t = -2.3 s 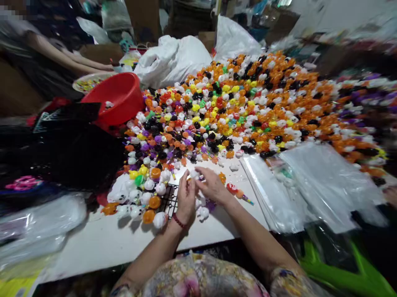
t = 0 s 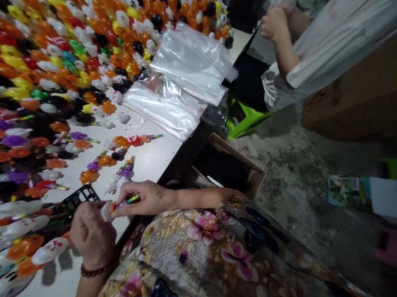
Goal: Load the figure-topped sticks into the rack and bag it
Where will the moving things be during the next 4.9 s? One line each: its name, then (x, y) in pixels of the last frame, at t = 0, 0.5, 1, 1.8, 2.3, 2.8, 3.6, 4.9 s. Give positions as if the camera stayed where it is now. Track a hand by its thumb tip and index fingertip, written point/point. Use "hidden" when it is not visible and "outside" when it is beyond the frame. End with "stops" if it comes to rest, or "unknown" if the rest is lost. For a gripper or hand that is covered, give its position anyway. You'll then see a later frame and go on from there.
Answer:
black grid rack of figure sticks: (47, 227) (47, 227) (47, 227) (47, 227) (39, 236) (31, 242) (37, 238) (40, 235)
white figure stick with orange collar: (115, 208) (96, 258) (105, 243) (92, 207) (77, 206) (73, 213) (62, 194) hidden
right hand: (106, 221)/(117, 209) (93, 281)/(100, 258) (117, 237)/(116, 239) (95, 216)/(102, 215) (81, 209)/(76, 211) (88, 208)/(75, 209) (70, 200)/(66, 198) (117, 173)/(110, 171)

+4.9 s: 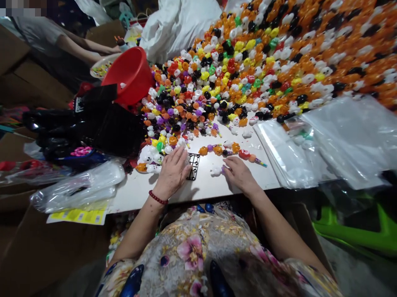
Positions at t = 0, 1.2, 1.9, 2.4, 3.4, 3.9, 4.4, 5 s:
white figure stick with purple collar: (221, 169) (213, 171) (191, 149) hidden hidden hidden hidden hidden
red figure stick: (251, 158) (251, 158) (251, 158) (251, 158) (201, 173) (194, 175) (190, 177) (188, 178)
pumpkin stick with black collar: (223, 151) (223, 151) (223, 151) (223, 151) (223, 151) (223, 151) (223, 151) (200, 161)
left hand: (188, 166)/(188, 150) (186, 165)/(189, 149) (186, 164)/(188, 149) (186, 172)/(188, 152) (190, 187)/(197, 181) (193, 189)/(196, 184) (189, 190)/(195, 179) (191, 189)/(195, 176)
right hand: (222, 166)/(217, 161) (218, 172)/(215, 171) (192, 154)/(188, 151) (197, 158)/(194, 151) (191, 179)/(194, 180) (194, 180)/(193, 181) (230, 156)/(225, 153) (196, 169)/(197, 168)

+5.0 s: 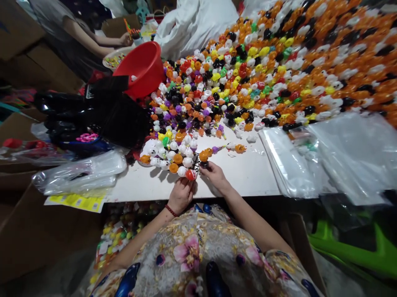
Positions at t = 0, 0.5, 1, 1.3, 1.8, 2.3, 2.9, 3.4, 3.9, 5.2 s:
pumpkin stick with black collar: (204, 160) (197, 163) (196, 165) (196, 165) hidden hidden hidden hidden hidden hidden
pumpkin stick with purple collar: (213, 150) (213, 150) (213, 150) (213, 150) (212, 150) (203, 153) (200, 162) hidden hidden hidden
pumpkin stick with purple collar: (239, 148) (239, 148) (239, 148) (239, 148) (239, 148) (239, 148) (239, 148) (239, 148) hidden (196, 171)
left hand: (192, 187)/(197, 175) (192, 186)/(197, 174) (186, 185)/(191, 175) (196, 166)/(199, 157) (199, 170)/(205, 159) (199, 171)/(204, 158) (204, 168)/(207, 154) (203, 169)/(205, 155) (217, 195)/(224, 185) (210, 181)/(206, 175)
right hand: (199, 167)/(200, 167) (199, 170)/(197, 171) (197, 171)/(194, 170) (196, 170)/(192, 169) (217, 153)/(211, 146) (199, 158)/(199, 156) (198, 164)/(195, 163) (213, 147)/(208, 147) (229, 134)/(227, 132) (204, 183)/(207, 172)

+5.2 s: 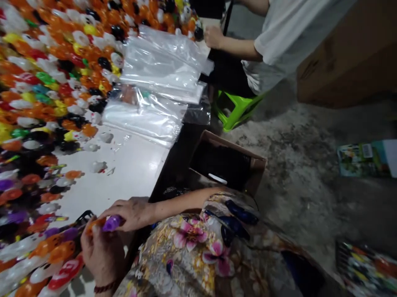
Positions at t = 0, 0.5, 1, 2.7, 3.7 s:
black grid rack of figure sticks: (43, 256) (43, 256) (43, 256) (43, 256) (36, 277)
pumpkin stick with purple collar: (102, 224) (114, 213) (126, 213) (123, 226) (70, 214)
left hand: (108, 225)/(104, 222) (131, 222)/(123, 223) (114, 212)/(127, 211) (110, 219)/(127, 212) outside/(21, 292)
right hand: (109, 233)/(98, 222) (105, 227)/(100, 204) (141, 198)/(131, 196) (146, 205)/(147, 203) (92, 214)/(93, 209)

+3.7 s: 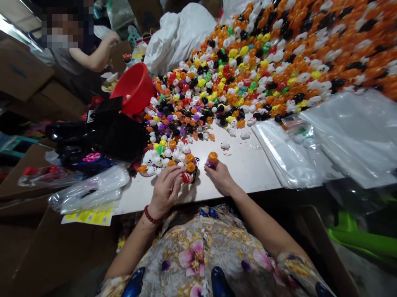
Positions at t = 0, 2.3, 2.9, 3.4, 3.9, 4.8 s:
black grid rack of figure sticks: (172, 165) (182, 172) (182, 171) (176, 176) (181, 171) (184, 172)
pumpkin stick with purple collar: (212, 160) (194, 185) stops
left hand: (180, 178)/(184, 170) (147, 169)/(161, 159) (147, 160)/(159, 151) (136, 161)/(148, 152) (156, 146)/(162, 143) (162, 145)/(171, 146)
right hand: (204, 167)/(205, 164) (208, 164)/(205, 159) (188, 147)/(190, 139) (202, 145)/(202, 140) (182, 141)/(179, 134) (176, 145)/(173, 144)

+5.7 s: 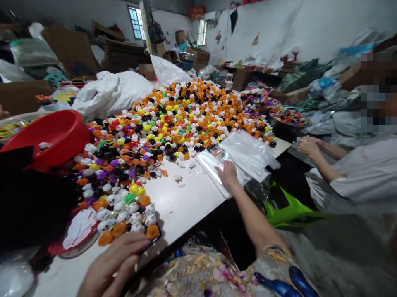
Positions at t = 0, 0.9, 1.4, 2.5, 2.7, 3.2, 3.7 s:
black grid rack of figure sticks: (127, 219) (129, 230) stops
left hand: (133, 259)/(146, 245) (206, 221)/(206, 227) (200, 215)/(201, 221) (194, 212)/(195, 217) stops
right hand: (216, 168)/(219, 164) (211, 174)/(213, 167) (207, 185)/(207, 173) (211, 171)/(214, 170) (211, 175)/(213, 177) (211, 178)/(213, 177) (210, 165)/(217, 167)

